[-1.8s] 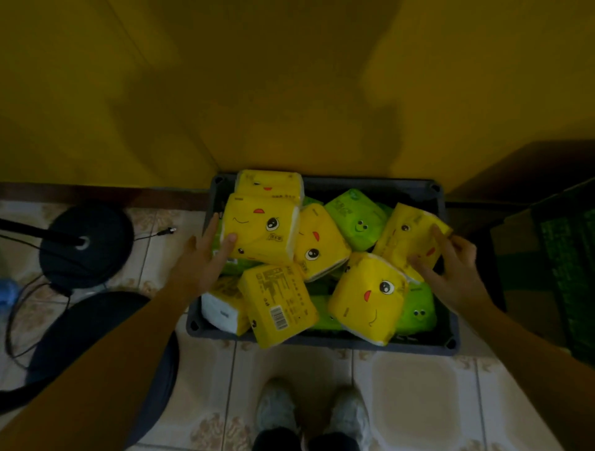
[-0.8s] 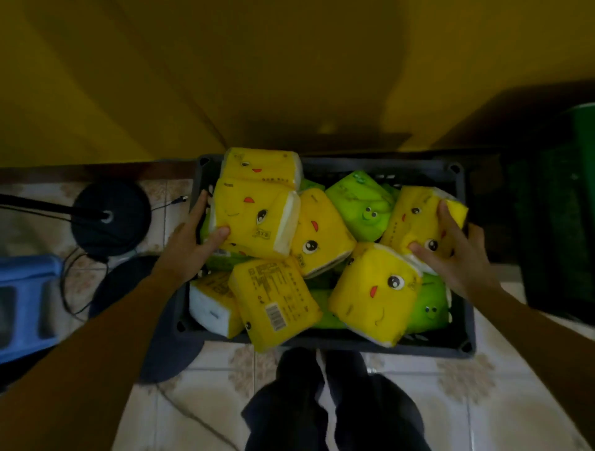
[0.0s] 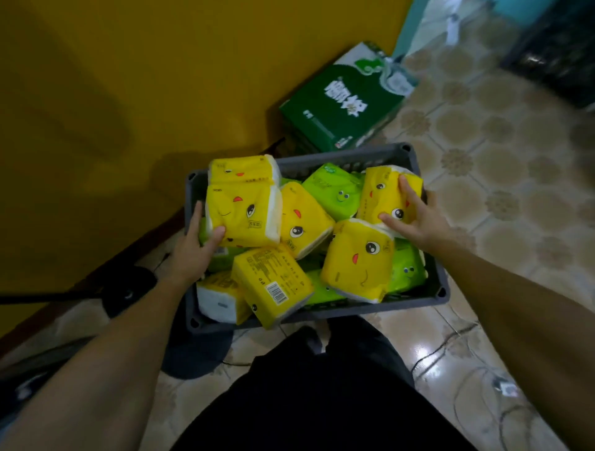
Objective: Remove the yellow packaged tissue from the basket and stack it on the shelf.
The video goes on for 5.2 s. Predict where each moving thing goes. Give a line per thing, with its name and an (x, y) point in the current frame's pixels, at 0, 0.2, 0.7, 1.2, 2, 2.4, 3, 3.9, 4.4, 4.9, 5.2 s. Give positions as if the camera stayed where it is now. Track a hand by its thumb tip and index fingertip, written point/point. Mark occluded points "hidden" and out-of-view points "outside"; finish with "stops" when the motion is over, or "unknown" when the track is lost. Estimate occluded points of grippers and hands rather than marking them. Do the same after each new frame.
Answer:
gray plastic basket: (312, 238) (376, 257) outside outside outside outside outside outside outside outside outside
yellow tissue pack: (244, 215) (324, 210) outside outside outside outside outside outside outside outside outside
yellow tissue pack: (272, 285) (331, 289) (563, 303) outside outside outside outside outside outside outside outside
yellow tissue pack: (304, 219) (385, 236) outside outside outside outside outside outside hidden hidden hidden
yellow tissue pack: (358, 260) (426, 297) outside outside outside outside outside outside outside outside hidden
left hand: (224, 225)/(201, 197) (301, 212)/(281, 177) outside outside outside outside outside outside outside outside outside
right hand: (381, 217)/(402, 175) (465, 260)/(501, 224) outside outside outside outside outside outside unknown

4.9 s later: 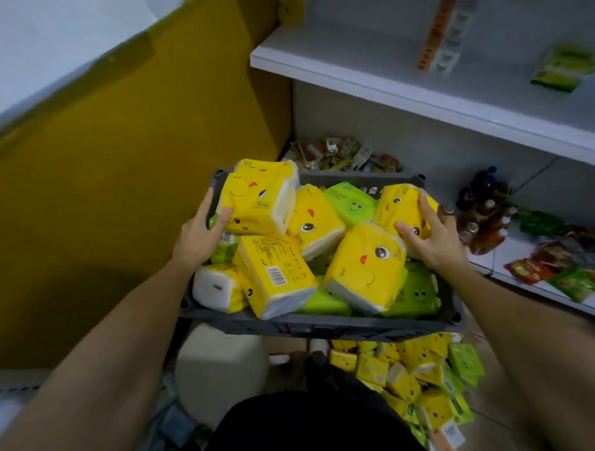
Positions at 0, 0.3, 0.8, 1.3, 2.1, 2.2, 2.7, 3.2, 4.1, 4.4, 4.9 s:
gray plastic basket: (321, 253) (330, 171) (326, 131) (302, 168) (295, 202) (294, 203) (285, 200) stops
yellow tissue pack: (257, 202) (273, 160) (286, 145) (283, 174) (284, 197) (284, 197) (283, 195) (283, 194) (285, 147) (276, 107) (290, 46)
yellow tissue pack: (274, 275) (290, 201) (293, 162) (280, 184) (283, 212) (282, 213) (274, 208) (274, 208) (274, 208) (274, 208) hidden
yellow tissue pack: (315, 221) (324, 173) (325, 154) (307, 182) (301, 207) (301, 207) (295, 203) stops
yellow tissue pack: (366, 266) (366, 201) (352, 172) (317, 199) (307, 222) (307, 222) (301, 217) stops
left hand: (230, 206)/(211, 184) (248, 157)/(230, 140) (268, 140)/(258, 127) (271, 168)/(266, 158) (274, 194)/(270, 183) (275, 194)/(270, 184) (274, 190)/(268, 183) (272, 187)/(273, 176) (277, 140)/(277, 131) (266, 99)/(263, 86) (276, 36)/(285, 35)
right hand: (399, 223)/(425, 192) (397, 184)/(422, 160) (384, 170)/(410, 154) (343, 196)/(367, 191) (329, 217)/(346, 210) (331, 219)/(348, 213) (317, 209)/(327, 199) (281, 200)/(290, 187) (282, 154)/(292, 140) (276, 118)/(287, 99) (289, 52)/(302, 34)

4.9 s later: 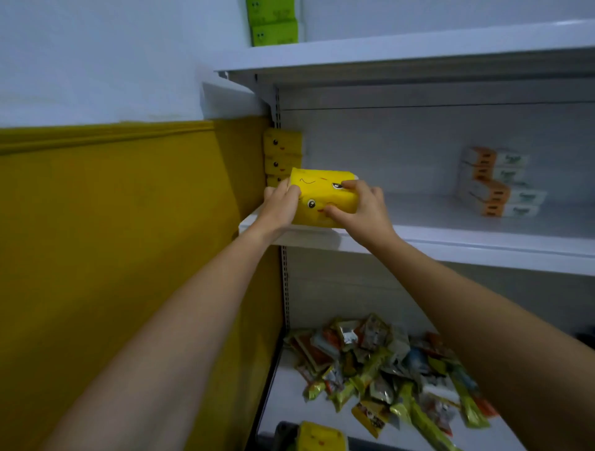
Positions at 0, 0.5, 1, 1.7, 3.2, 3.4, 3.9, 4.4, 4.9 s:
yellow tissue pack: (323, 197) (325, 192) (325, 184) stops
yellow tissue pack: hidden hidden hidden hidden outside outside outside (322, 380) (331, 274)
left hand: (295, 186)/(306, 187) (312, 183)/(302, 169) (307, 186)/(307, 179) (309, 192)/(309, 185) outside outside outside (285, 388)/(292, 359) (301, 251)/(289, 249)
right hand: (325, 205)/(341, 180) (333, 188)/(338, 176) (336, 190)/(346, 175) (325, 204)/(326, 186) outside outside outside (340, 387)/(372, 347) (345, 298)/(375, 258)

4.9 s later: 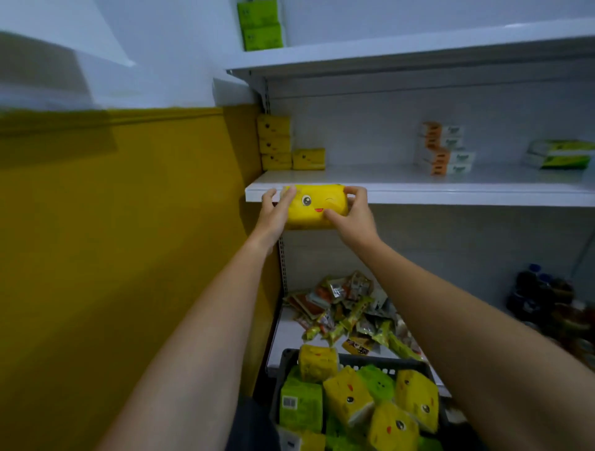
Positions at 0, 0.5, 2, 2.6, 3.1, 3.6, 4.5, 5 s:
yellow tissue pack: (315, 206) (322, 148) (313, 141) stops
left hand: (294, 184)/(286, 190) (307, 135)/(303, 136) (299, 147)/(297, 141) (302, 154)/(295, 143) (306, 174)/(298, 161) (315, 286)/(306, 272) (336, 388)/(332, 376) (340, 382)/(329, 372)
right hand: (323, 212)/(342, 189) (334, 150)/(343, 126) (317, 149)/(327, 131) (312, 159)/(319, 138) (312, 186)/(314, 167) (331, 300)/(333, 279) (349, 420)/(357, 386) (354, 415)/(360, 379)

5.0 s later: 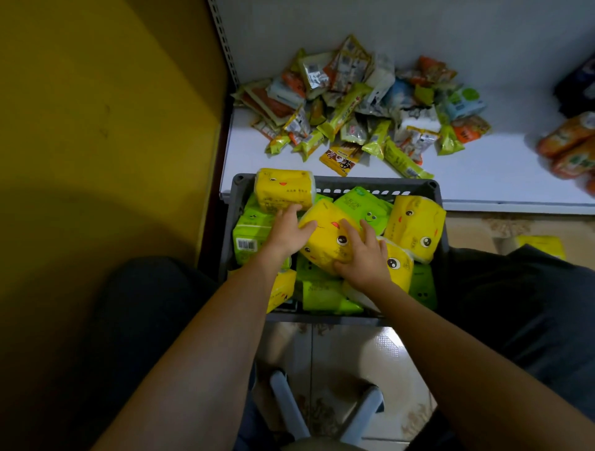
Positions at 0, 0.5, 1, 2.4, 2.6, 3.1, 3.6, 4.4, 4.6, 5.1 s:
yellow tissue pack: (329, 236) (319, 189) outside hidden hidden hidden hidden hidden hidden hidden
yellow tissue pack: (391, 270) (391, 270) (391, 270) (391, 270) (391, 270) (391, 270) (391, 270) (391, 270) (391, 270) (377, 274)
left hand: (315, 221)/(301, 205) (286, 177)/(286, 145) outside unknown
right hand: (333, 261)/(345, 215) (328, 221)/(343, 168) (264, 6)/outside unknown

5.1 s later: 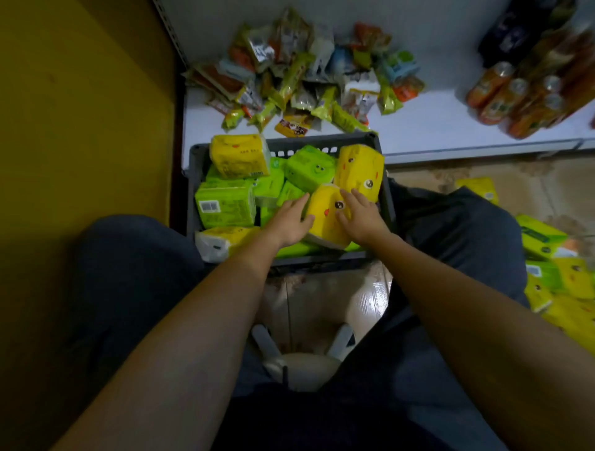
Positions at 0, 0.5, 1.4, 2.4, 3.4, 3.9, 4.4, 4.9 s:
yellow tissue pack: (329, 216) (331, 211) hidden hidden outside outside hidden hidden
left hand: (313, 215)/(303, 191) (327, 216)/(300, 186) outside unknown
right hand: (336, 210)/(343, 187) (332, 213)/(339, 192) outside unknown

